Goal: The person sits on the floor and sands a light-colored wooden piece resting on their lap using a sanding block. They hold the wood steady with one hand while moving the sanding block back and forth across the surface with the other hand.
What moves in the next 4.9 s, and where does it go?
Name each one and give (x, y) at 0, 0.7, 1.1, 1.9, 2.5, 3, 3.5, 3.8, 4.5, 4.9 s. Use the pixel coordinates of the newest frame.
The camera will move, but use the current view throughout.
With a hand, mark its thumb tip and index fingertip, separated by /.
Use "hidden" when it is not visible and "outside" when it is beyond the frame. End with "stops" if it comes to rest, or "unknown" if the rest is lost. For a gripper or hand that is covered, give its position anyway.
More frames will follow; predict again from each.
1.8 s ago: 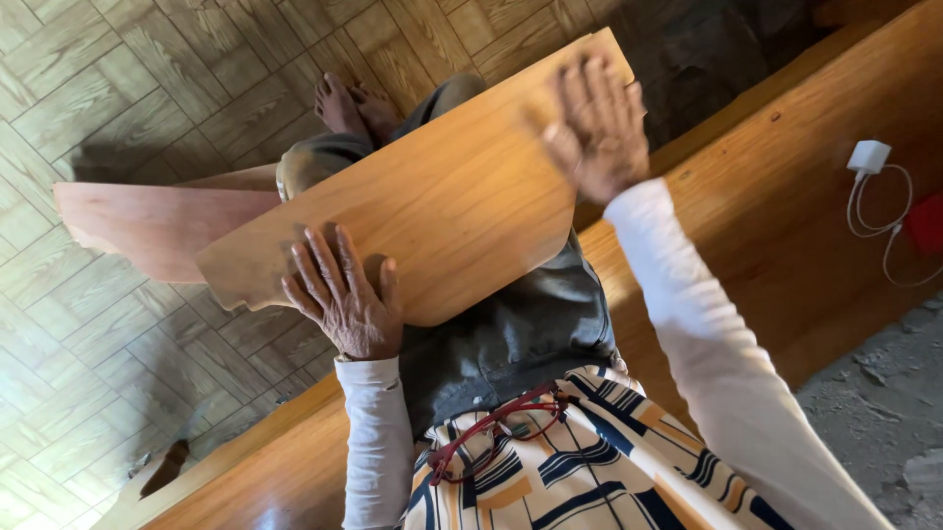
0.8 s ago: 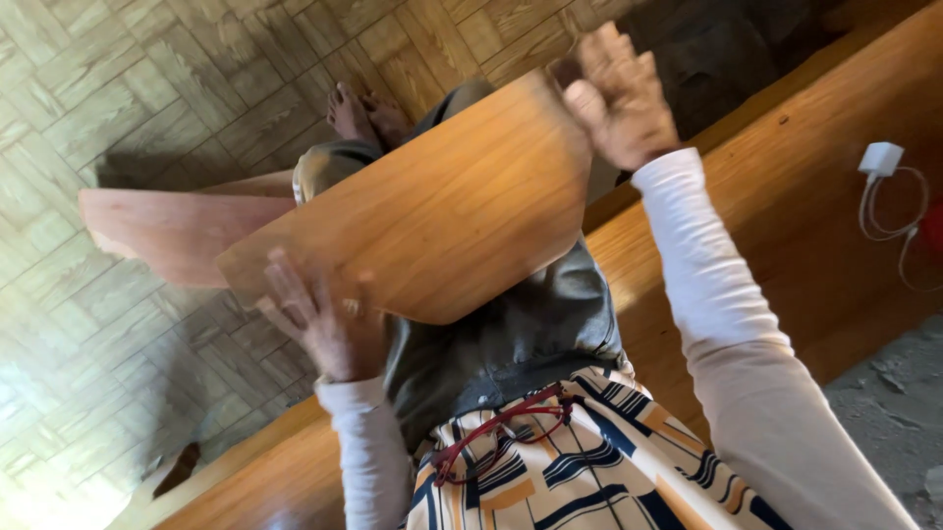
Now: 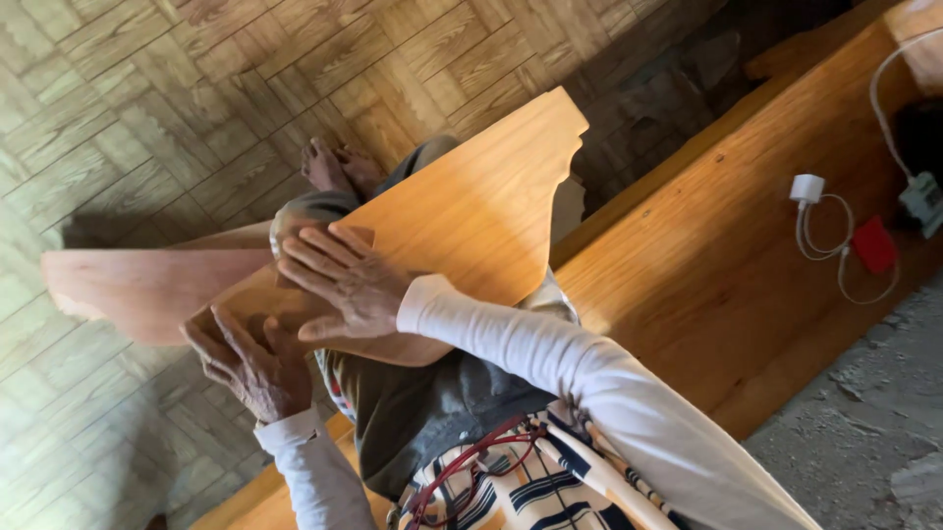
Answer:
light-colored shaped wooden board: (424, 236) (408, 244) (405, 252) (410, 245) (404, 245) (389, 243) (389, 243) (389, 243) (404, 238) (424, 236)
reddish-brown sanding block: (324, 253) (537, 119) (375, 192) (538, 133) (348, 210) (319, 278) (442, 237) (248, 306) (433, 297) (325, 344)
left hand: (278, 320)/(218, 310) (269, 312)/(201, 307) (190, 395)/(155, 384) (228, 346)/(197, 340) (221, 337)/(199, 322) (155, 377)/(157, 351) outside outside (254, 330)/(214, 310) (214, 340)/(198, 308)
right hand: (308, 341)/(283, 261) (502, 152)/(518, 100) (359, 257)/(352, 202) (499, 174)/(512, 114) (322, 273)/(312, 224) (330, 357)/(281, 306) (438, 305)/(405, 254) (265, 377)/(215, 324) (436, 379)/(394, 326) (340, 402)/(297, 375)

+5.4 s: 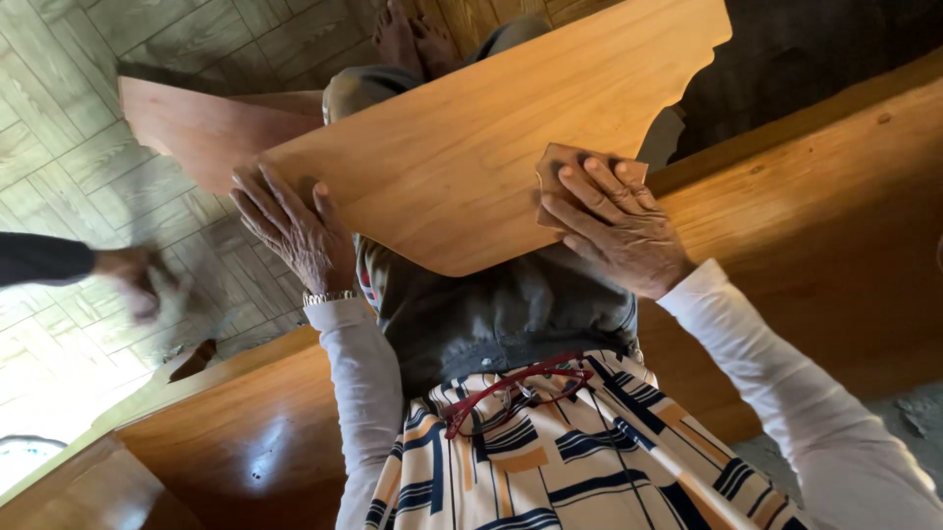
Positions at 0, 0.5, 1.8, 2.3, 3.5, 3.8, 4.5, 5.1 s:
light-colored shaped wooden board: (486, 144) (493, 144) (464, 150) (468, 156) (474, 148) stops
reddish-brown sanding block: (586, 185) (603, 169) outside (823, 42) (788, 106) (758, 45) (771, 70) (778, 109)
left hand: (321, 186)/(264, 167) (328, 179)/(269, 164) (412, 197)/(358, 162) (452, 211)/(413, 175) (584, 72)/(565, 12) (308, 194)/(289, 177) (543, 64)/(517, 24) (667, 118)/(696, 52)
right hand: (563, 244)/(542, 208) (589, 215)/(577, 171) (642, 24)/outside (818, 40)/(864, 3) (780, 116)/(796, 85) (748, 69)/(776, 22) (755, 98)/(771, 61) (776, 121)/(771, 98)

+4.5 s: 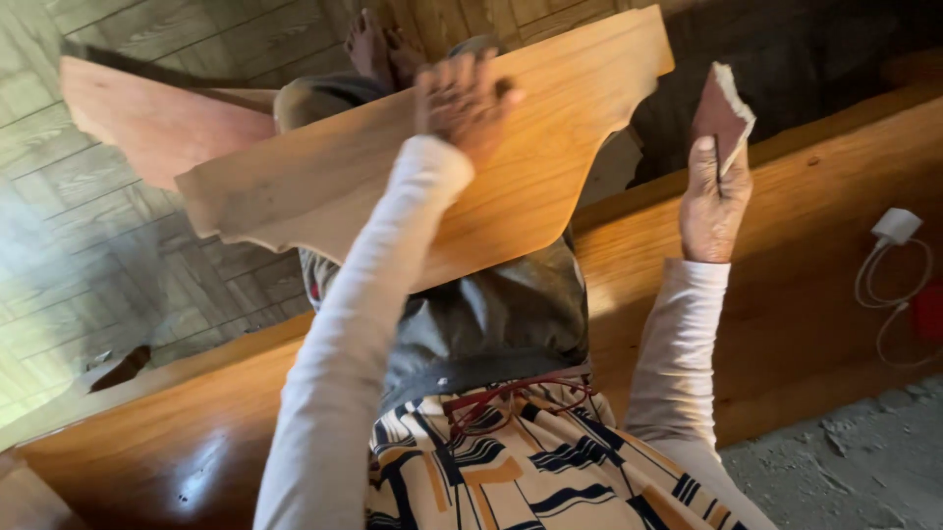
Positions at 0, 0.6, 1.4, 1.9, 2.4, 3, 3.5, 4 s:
light-colored shaped wooden board: (454, 177) (454, 177) (454, 177) (443, 163) stops
reddish-brown sanding block: (722, 118) (727, 154) (598, 86) (500, 158) (685, 82) (567, 97) (526, 116) (548, 138)
left hand: (514, 91)/(490, 50) (629, 153)/(656, 94) (165, 215)/(131, 184) (197, 148)/(179, 138) (191, 154)/(203, 151) (166, 166)/(213, 153) (203, 157)/(213, 156) (204, 158)/(199, 206)
right hand: (708, 142)/(723, 109) (726, 165)/(721, 142) (584, 114)/(586, 79) (498, 183)/(483, 148) (692, 111)/(660, 75) (553, 123)/(548, 90) (549, 141)/(522, 107) (538, 160)/(512, 147)

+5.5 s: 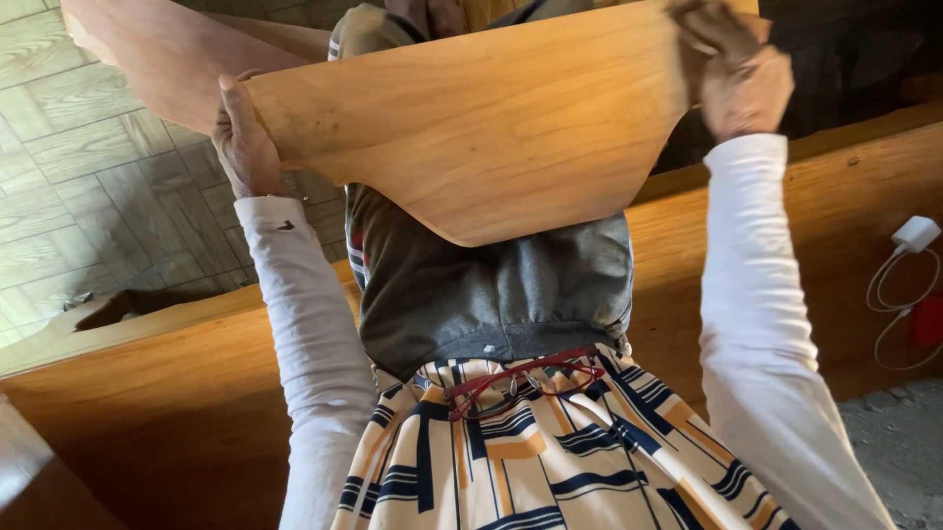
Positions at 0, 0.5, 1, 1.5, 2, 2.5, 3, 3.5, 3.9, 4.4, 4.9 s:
reddish-brown sanding block: (719, 35) (581, 36) (525, 41) (552, 55) (612, 49) (740, 17) (601, 38) (647, 20) (691, 31) (452, 84) (701, 38)
left hand: (223, 83)/(266, 78) (216, 87)/(262, 81) (206, 92)/(257, 80) (209, 92)/(258, 81) (209, 90)/(259, 82) (208, 88)/(258, 75) (217, 83)/(262, 70) stops
right hand: (716, 54)/(688, 20) (558, 72)/(544, 33) (491, 60)/(468, 32) (531, 102)/(516, 49) (590, 93)/(575, 41) (715, 27)/outside (575, 74)/(568, 20) (621, 58)/(614, 6) (655, 44)/(655, 14) (452, 128)/(428, 81) (659, 59)/(662, 23)

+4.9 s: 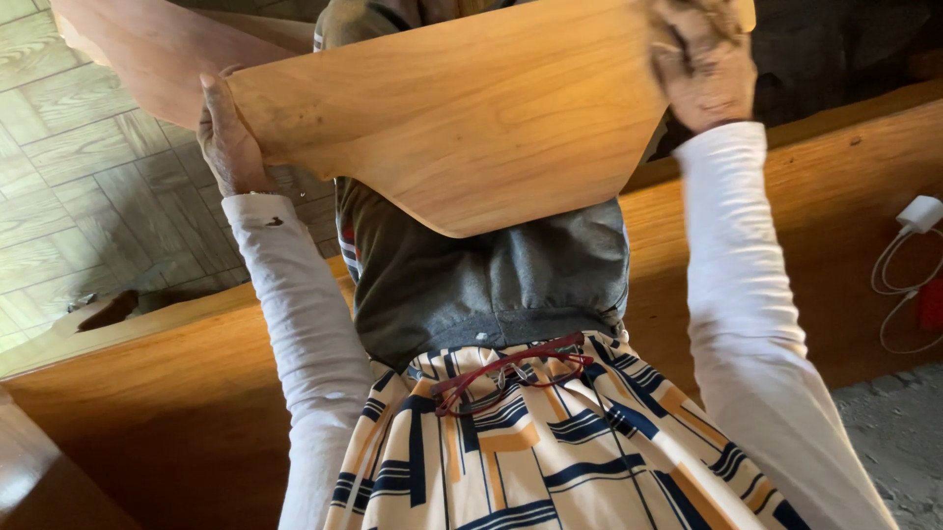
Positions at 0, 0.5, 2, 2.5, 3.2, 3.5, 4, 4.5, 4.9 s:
reddish-brown sanding block: (693, 18) (642, 28) (582, 119) (630, 118) (676, 101) (616, 163) (490, 213) (561, 208) (419, 196)
right hand: (650, 41)/(652, 3) (604, 67)/(599, 15) (563, 147)/(547, 118) (586, 145)/(596, 93) (652, 132)/(657, 86) (592, 194)/(578, 149) (495, 237)/(464, 214) (556, 224)/(526, 210) (442, 217)/(387, 214)

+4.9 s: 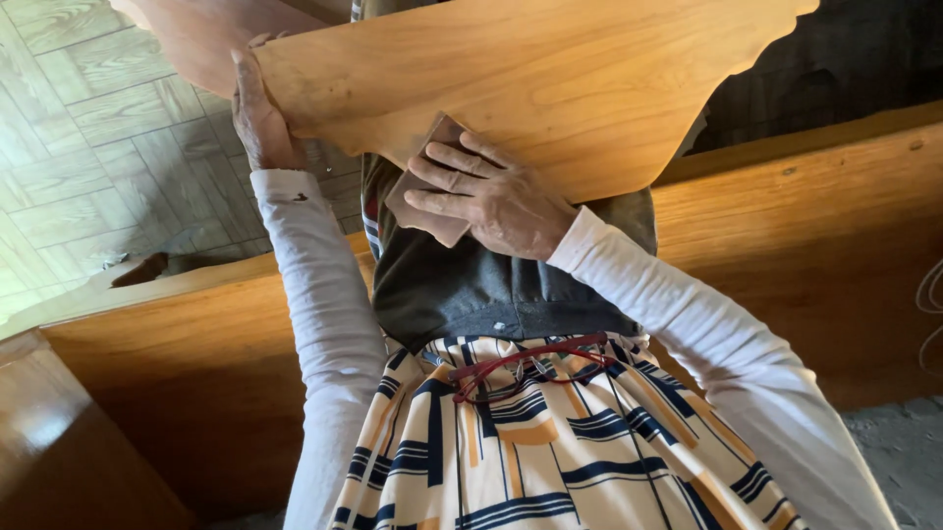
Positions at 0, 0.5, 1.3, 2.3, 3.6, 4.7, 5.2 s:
reddish-brown sanding block: (442, 180) (601, 182) (527, 153) (473, 116) (642, 50) (543, 45) (601, 35)
right hand: (464, 203)/(408, 197) (608, 209)/(557, 192) (523, 185)/(484, 171) (463, 166)/(432, 150) (625, 86)/(594, 67) (522, 88)/(497, 72) (569, 61)/(559, 35)

